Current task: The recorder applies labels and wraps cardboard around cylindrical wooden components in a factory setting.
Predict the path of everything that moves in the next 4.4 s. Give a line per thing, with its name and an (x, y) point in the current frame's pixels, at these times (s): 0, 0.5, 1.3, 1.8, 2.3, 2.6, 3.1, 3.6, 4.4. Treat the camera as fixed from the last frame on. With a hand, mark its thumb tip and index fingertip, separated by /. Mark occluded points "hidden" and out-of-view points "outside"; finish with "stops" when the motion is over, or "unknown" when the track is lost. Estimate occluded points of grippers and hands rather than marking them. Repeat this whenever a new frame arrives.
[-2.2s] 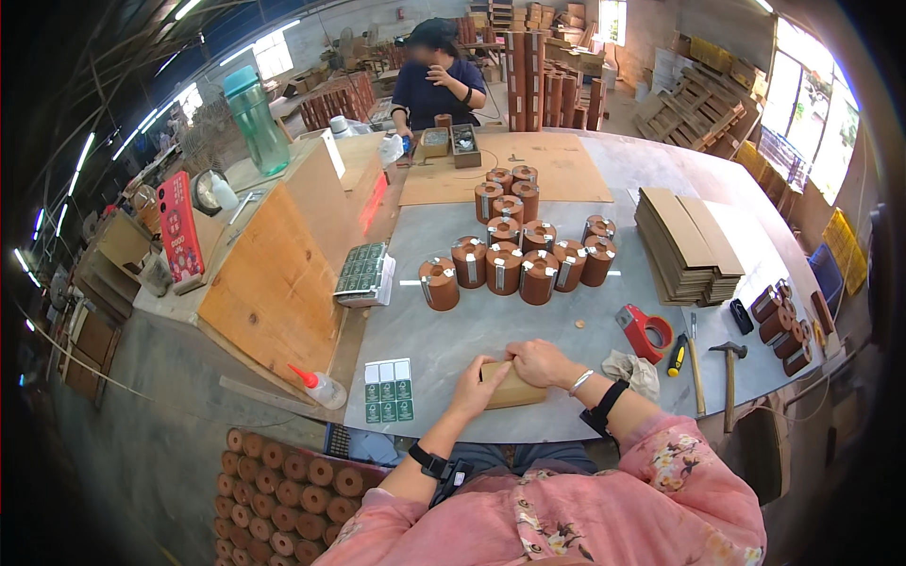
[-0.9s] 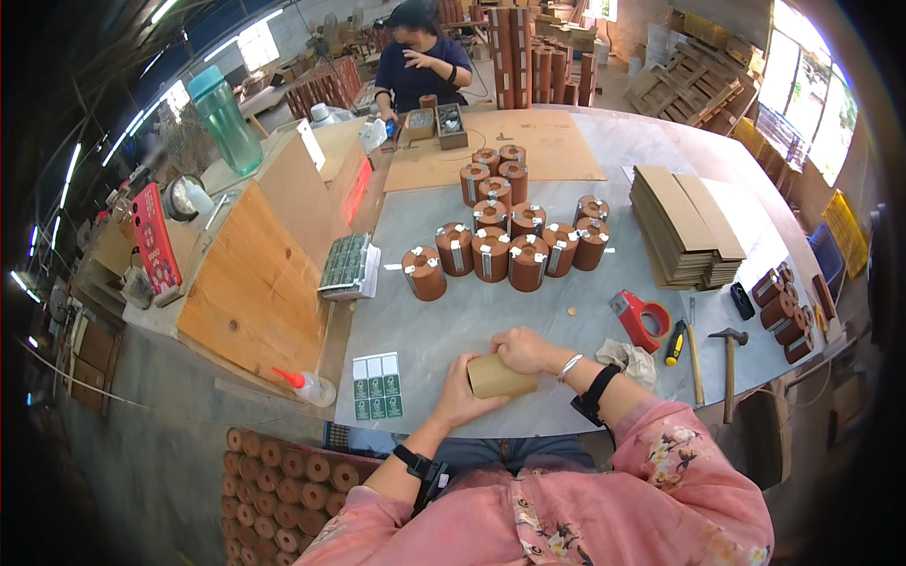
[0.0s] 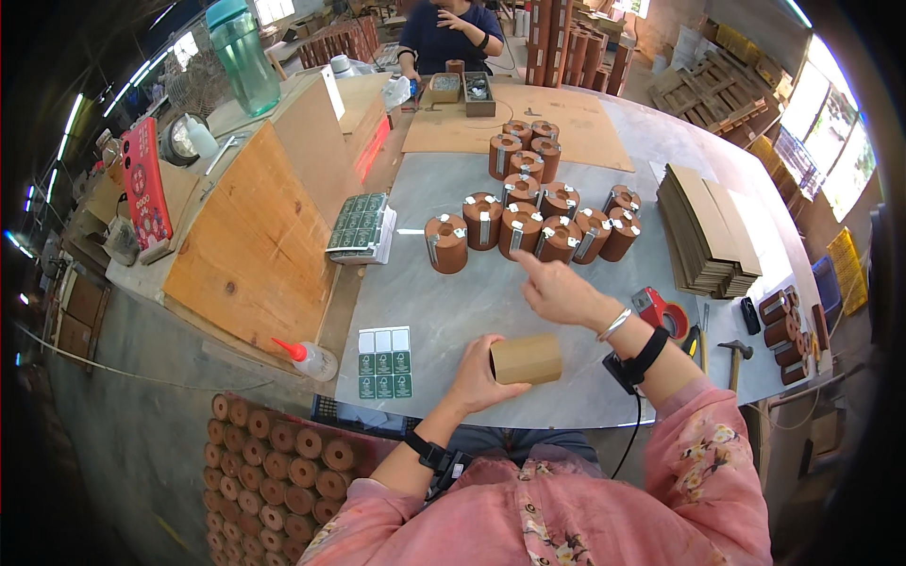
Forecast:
cardboard-wrapped wooden cylinder: (527, 359) (529, 356) (527, 357) (526, 354) (526, 356) (528, 356) (539, 354) (525, 349) (519, 341)
left hand: (523, 387)/(503, 341) (527, 384)/(506, 338) (526, 382)/(504, 338) (525, 384)/(503, 336) (524, 382)/(502, 336) (525, 382)/(504, 336) (535, 380)/(511, 333) (536, 376)/(511, 330) (530, 365)/(506, 321)
right hand: (530, 287)/(518, 256) (561, 112)/(549, 57) (562, 119)/(542, 70) (579, 50)/(568, 24) (580, 48)/(561, 22) (584, 47)/(565, 10) (544, 170)/(524, 136) (529, 334)/(527, 329) (522, 326)/(522, 325)

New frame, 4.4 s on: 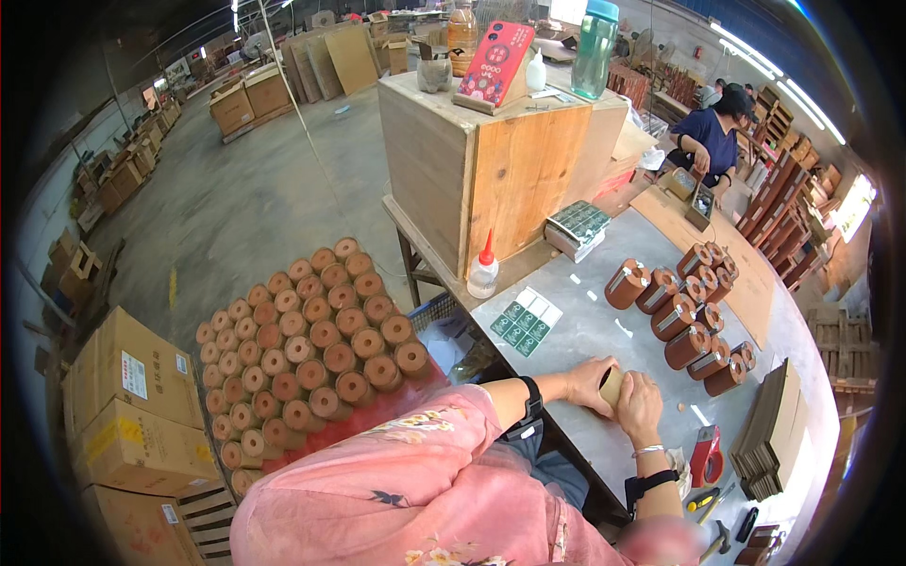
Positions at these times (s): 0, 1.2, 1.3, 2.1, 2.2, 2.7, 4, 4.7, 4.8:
cardboard-wrapped wooden cylinder: (616, 389) (608, 398) (608, 399) (607, 401) (609, 403) (610, 407) (603, 395) stops
right hand: (629, 378)/(627, 380) (611, 376)/(618, 395) (611, 376)/(618, 395) (610, 375)/(615, 390) (613, 377)/(618, 390) (618, 383)/(625, 394) (608, 365)/(611, 384) stops

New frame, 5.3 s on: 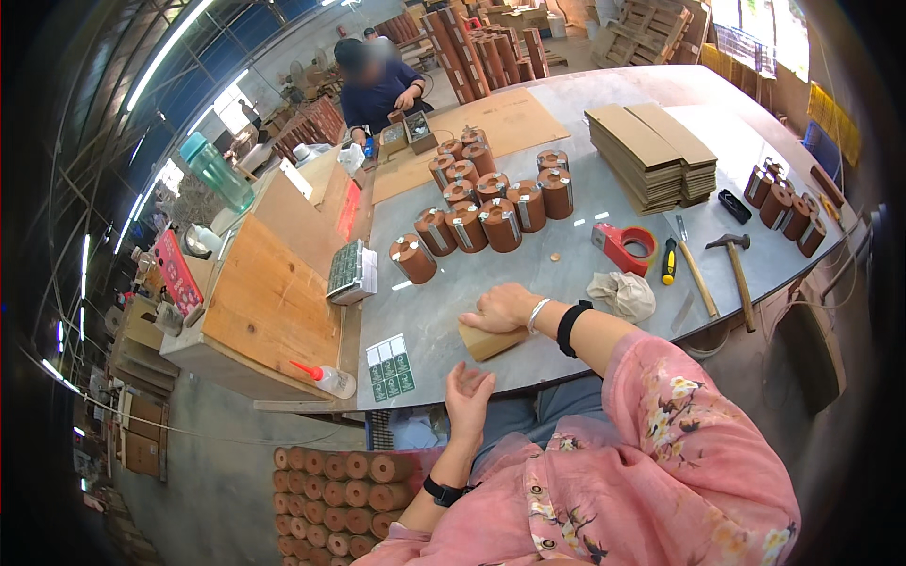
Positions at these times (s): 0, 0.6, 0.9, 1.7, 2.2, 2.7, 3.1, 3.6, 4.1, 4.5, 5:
cardboard-wrapped wooden cylinder: (490, 335) (494, 349) (500, 358) (508, 368) (514, 355) (502, 365) (504, 377) (514, 388) (504, 343) (514, 340) (529, 374)
left hand: (492, 377)/(463, 363) (491, 355)/(489, 345) (506, 367)/(496, 349) (526, 380)/(504, 350) (525, 358)/(505, 327) (515, 373)/(501, 339) (505, 390)/(489, 342) (514, 406)/(502, 344) (534, 373)/(501, 323) (534, 358)/(504, 329) (546, 406)/(520, 345)
right hand: (463, 318)/(491, 316) (471, 326)/(494, 331) (493, 340)/(505, 339) (512, 368)/(509, 347) (523, 325)/(514, 327) (519, 340)/(510, 342) (520, 347)/(506, 349) (526, 358)/(512, 360) (506, 370)/(507, 315) (503, 372)/(510, 320) (527, 389)/(525, 353)

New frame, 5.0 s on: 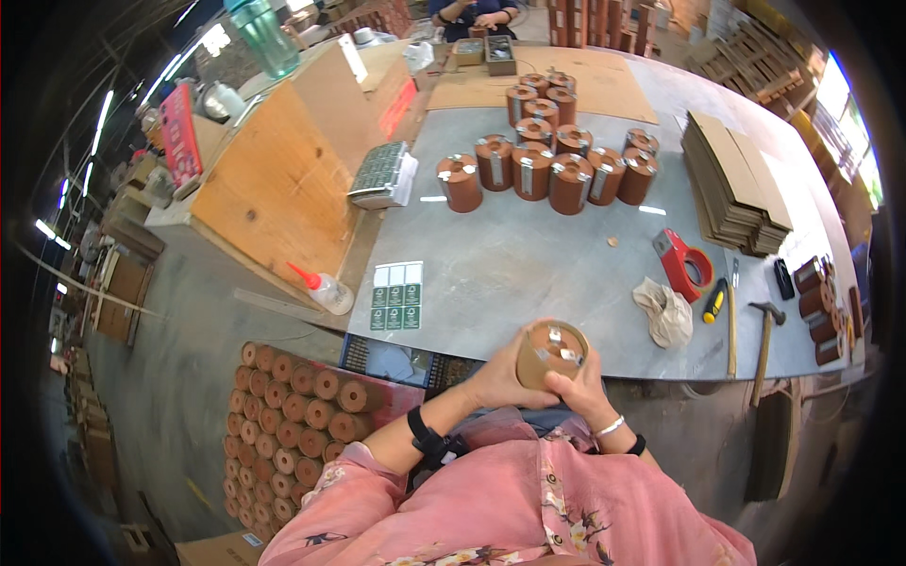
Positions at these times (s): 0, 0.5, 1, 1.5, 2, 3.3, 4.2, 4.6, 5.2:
cardboard-wrapped wooden cylinder: (549, 358) (568, 376) (561, 381) (552, 328) (572, 352) (565, 332) (552, 319) (558, 337) (549, 351)
red tape dispenser: (682, 263) (682, 263) (682, 263) (682, 263) (682, 263) (677, 257) (583, 356) (576, 371) (566, 387)
left hand: (554, 399)/(548, 321) (551, 399)/(571, 337) (534, 392)/(576, 343) (559, 337)/(566, 308) (580, 373)/(581, 329) (563, 365)/(565, 315) (563, 367)/(552, 307) (544, 342)/(561, 314) (544, 348)/(566, 336)
right hand: (544, 376)/(552, 334) (566, 388)/(581, 319) (557, 386)/(566, 361) (556, 351)/(570, 319) (579, 339)/(581, 315) (671, 269)/(684, 260) (603, 380)/(615, 332) (599, 397)/(614, 351) (589, 411)/(595, 358)

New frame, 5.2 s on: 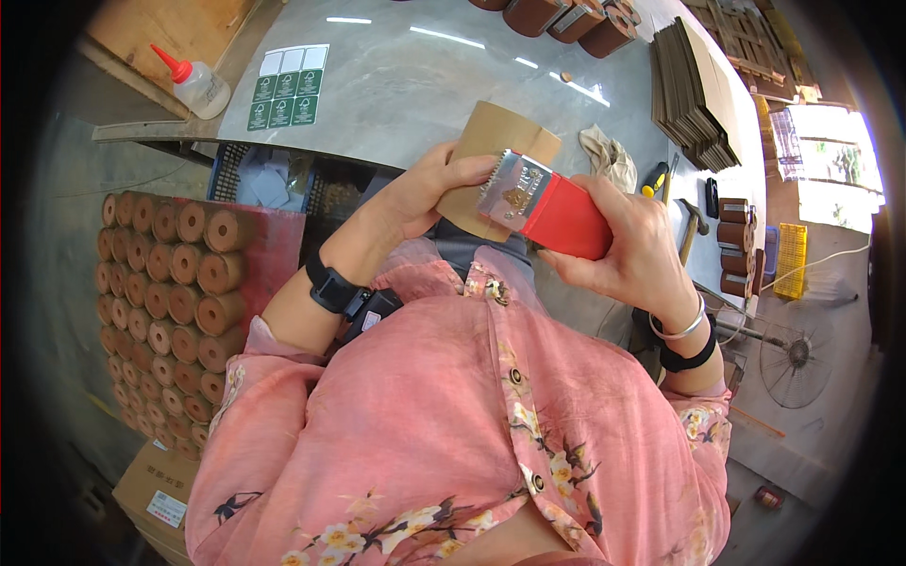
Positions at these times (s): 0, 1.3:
cardboard-wrapped wooden cylinder: (495, 167) (457, 85)
red tape dispenser: (553, 209) (632, 96)
left hand: (498, 159)/(513, 155) (423, 48)/(474, 61)
right hand: (552, 250)/(569, 186) (615, 114)/(637, 98)

